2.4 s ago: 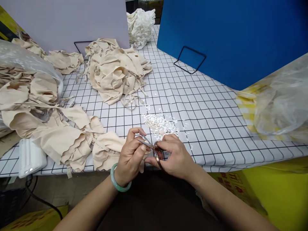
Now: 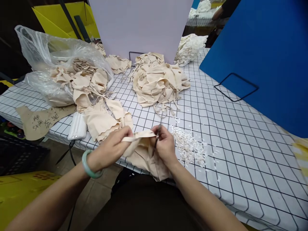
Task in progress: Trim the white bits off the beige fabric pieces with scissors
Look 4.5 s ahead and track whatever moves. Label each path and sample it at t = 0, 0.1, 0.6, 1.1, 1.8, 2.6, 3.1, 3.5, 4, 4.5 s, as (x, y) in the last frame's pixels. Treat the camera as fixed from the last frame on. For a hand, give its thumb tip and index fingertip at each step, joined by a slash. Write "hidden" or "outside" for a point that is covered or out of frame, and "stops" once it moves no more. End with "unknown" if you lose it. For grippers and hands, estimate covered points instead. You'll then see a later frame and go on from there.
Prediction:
metal scissors: (159, 132) (169, 125) (177, 124) (161, 132) (173, 155) (175, 156) (185, 159) (184, 157) (186, 83) (133, 110)
beige fabric piece: (148, 153) (153, 148) (155, 144) (152, 156) (162, 161) (160, 158) (160, 152) (153, 157) (164, 97) hidden
left hand: (136, 139)/(132, 144) (142, 165)/(145, 160) (158, 153)/(166, 158) (151, 140)/(157, 144) (165, 146)/(169, 154) (171, 150)/(176, 158) (187, 154)/(188, 164) (143, 135)/(139, 129) (160, 87)/(163, 89) (116, 120)/(121, 120)
right hand: (146, 133)/(149, 132) (152, 129)/(156, 128) (156, 129)/(160, 130) (146, 142)/(152, 139) (164, 165)/(180, 167) (167, 163)/(185, 170) (178, 160)/(193, 173) (169, 167)/(175, 154) (171, 91)/(175, 88) (132, 117)/(133, 113)

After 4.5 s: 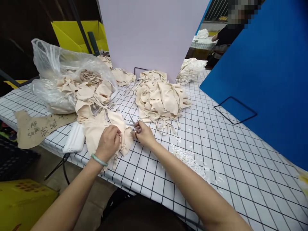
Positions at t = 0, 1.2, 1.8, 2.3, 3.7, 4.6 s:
metal scissors: (135, 126) (165, 146) (168, 168) (176, 184) (221, 181) (192, 180)
beige fabric piece: (122, 132) (157, 176) (156, 183) (167, 189) (172, 182) (160, 188)
left hand: (117, 136)/(122, 137) (153, 147)/(152, 149) (162, 163)/(166, 174) (170, 172)/(172, 184) (188, 185)/(185, 196) (173, 176)/(178, 176)
right hand: (133, 133)/(135, 130) (157, 151)/(160, 146) (151, 171)/(155, 170) (164, 194)/(180, 198) (204, 179)/(203, 177) (179, 183)/(183, 178)

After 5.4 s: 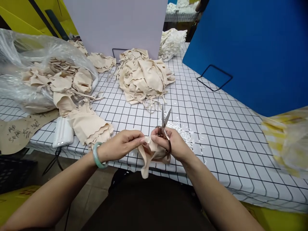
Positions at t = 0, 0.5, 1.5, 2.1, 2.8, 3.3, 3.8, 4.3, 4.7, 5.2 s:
metal scissors: (163, 128) (150, 124) (157, 146) (162, 147) (141, 161) (161, 55) (111, 114) (162, 141) (194, 128) (247, 57)
beige fabric piece: (152, 151) (145, 149) (137, 147) (138, 143) (133, 150) (133, 60) hidden hidden hidden hidden
beige fabric piece: (90, 126) (90, 126) (90, 126) (90, 126) (90, 126) (90, 126) (94, 127) (134, 127) (140, 138) (163, 130)
stack of beige fabric pieces: (91, 132) (91, 132) (91, 132) (91, 132) (91, 132) (91, 132) (91, 132) (109, 112) (94, 104) (91, 106)
left hand: (149, 141)/(146, 149) (145, 139)/(149, 149) (147, 140)/(152, 149) (154, 141)/(158, 151) (131, 162)/(137, 147) (141, 85)/(146, 75) (114, 147)/(115, 149) (126, 131)/(128, 117) (89, 117)/(96, 110) (125, 132)/(126, 139)
right hand: (149, 140)/(153, 139) (138, 137)/(140, 134) (146, 157)/(163, 158) (151, 155)/(168, 160) (142, 172)/(141, 158) (152, 66)/(157, 63) (111, 121)/(112, 118) (152, 140)/(157, 141) (162, 131)/(173, 130) (180, 81)/(188, 83)

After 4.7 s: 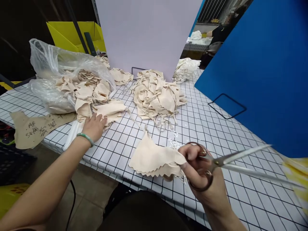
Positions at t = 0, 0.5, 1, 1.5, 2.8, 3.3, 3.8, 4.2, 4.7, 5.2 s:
metal scissors: (217, 163) (283, 115) (133, 149) (144, 144) (170, 171) (170, 172) (184, 174) (199, 172) (160, 162) (209, 140)
beige fabric piece: (155, 159) (179, 155) (140, 132) (138, 134) (144, 146) (145, 147) (148, 147) (146, 156) (145, 158) (154, 149)
left hand: (102, 125)/(109, 119) (138, 149)/(137, 155) (125, 152)/(124, 154) (124, 155)/(129, 157) (164, 162)/(163, 174) (168, 165)/(171, 175) (180, 164)/(181, 173) (174, 200)/(171, 206) (150, 174)/(154, 173) (154, 158)/(155, 163)
right hand: (180, 158)/(191, 159) (208, 117)/(215, 119) (134, 157)/(136, 148) (135, 147)/(139, 140) (161, 182)/(175, 184) (161, 181)/(177, 186) (177, 174)/(192, 189) (185, 169)/(191, 168) (161, 167)/(162, 165) (177, 142)/(188, 143)

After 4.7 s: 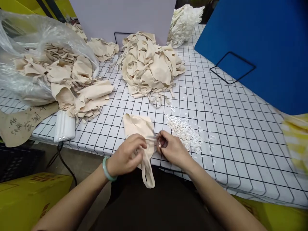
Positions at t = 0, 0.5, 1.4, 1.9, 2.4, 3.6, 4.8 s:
metal scissors: (156, 139) (209, 105) (160, 105) (146, 123) (153, 130) (164, 144) (146, 107)
beige fabric piece: (141, 138) (146, 127) (140, 134) (137, 140) (137, 148) (135, 133) (134, 108)
left hand: (145, 152)/(149, 151) (145, 137)/(148, 142) (135, 139)/(134, 143) (131, 133)/(137, 139) (133, 124)/(140, 133) (156, 137)/(162, 144) (132, 102)/(135, 101)
right hand: (157, 144)/(159, 142) (169, 115)/(183, 115) (147, 119)/(150, 112) (135, 136)/(138, 131) (138, 141)/(141, 138) (153, 152)/(170, 156) (140, 108)/(142, 107)

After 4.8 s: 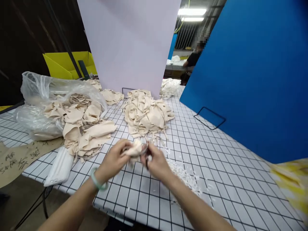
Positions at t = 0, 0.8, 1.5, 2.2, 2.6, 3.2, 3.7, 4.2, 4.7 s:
metal scissors: (146, 151) (145, 147) (138, 151) (148, 180) (159, 173) (157, 165) (134, 166) (129, 159) (145, 176)
beige fabric piece: hidden (121, 154) (121, 158) (117, 152) (111, 146) (135, 160) (126, 165) (122, 166) (124, 165)
left hand: (134, 147)/(137, 146) (123, 134)/(124, 139) (125, 168)/(123, 171) (133, 136)/(131, 136) (127, 139)/(125, 143) (139, 173)/(136, 172) (134, 183)/(131, 187) (119, 183)/(121, 186) (131, 184)/(135, 191)
right hand: (140, 151)/(142, 150) (132, 158)/(137, 149) (142, 157)/(143, 154) (141, 199)/(144, 193) (148, 184)/(153, 179) (143, 172)/(148, 163) (139, 169)/(137, 169) (123, 169)/(126, 164) (136, 186)/(141, 183)

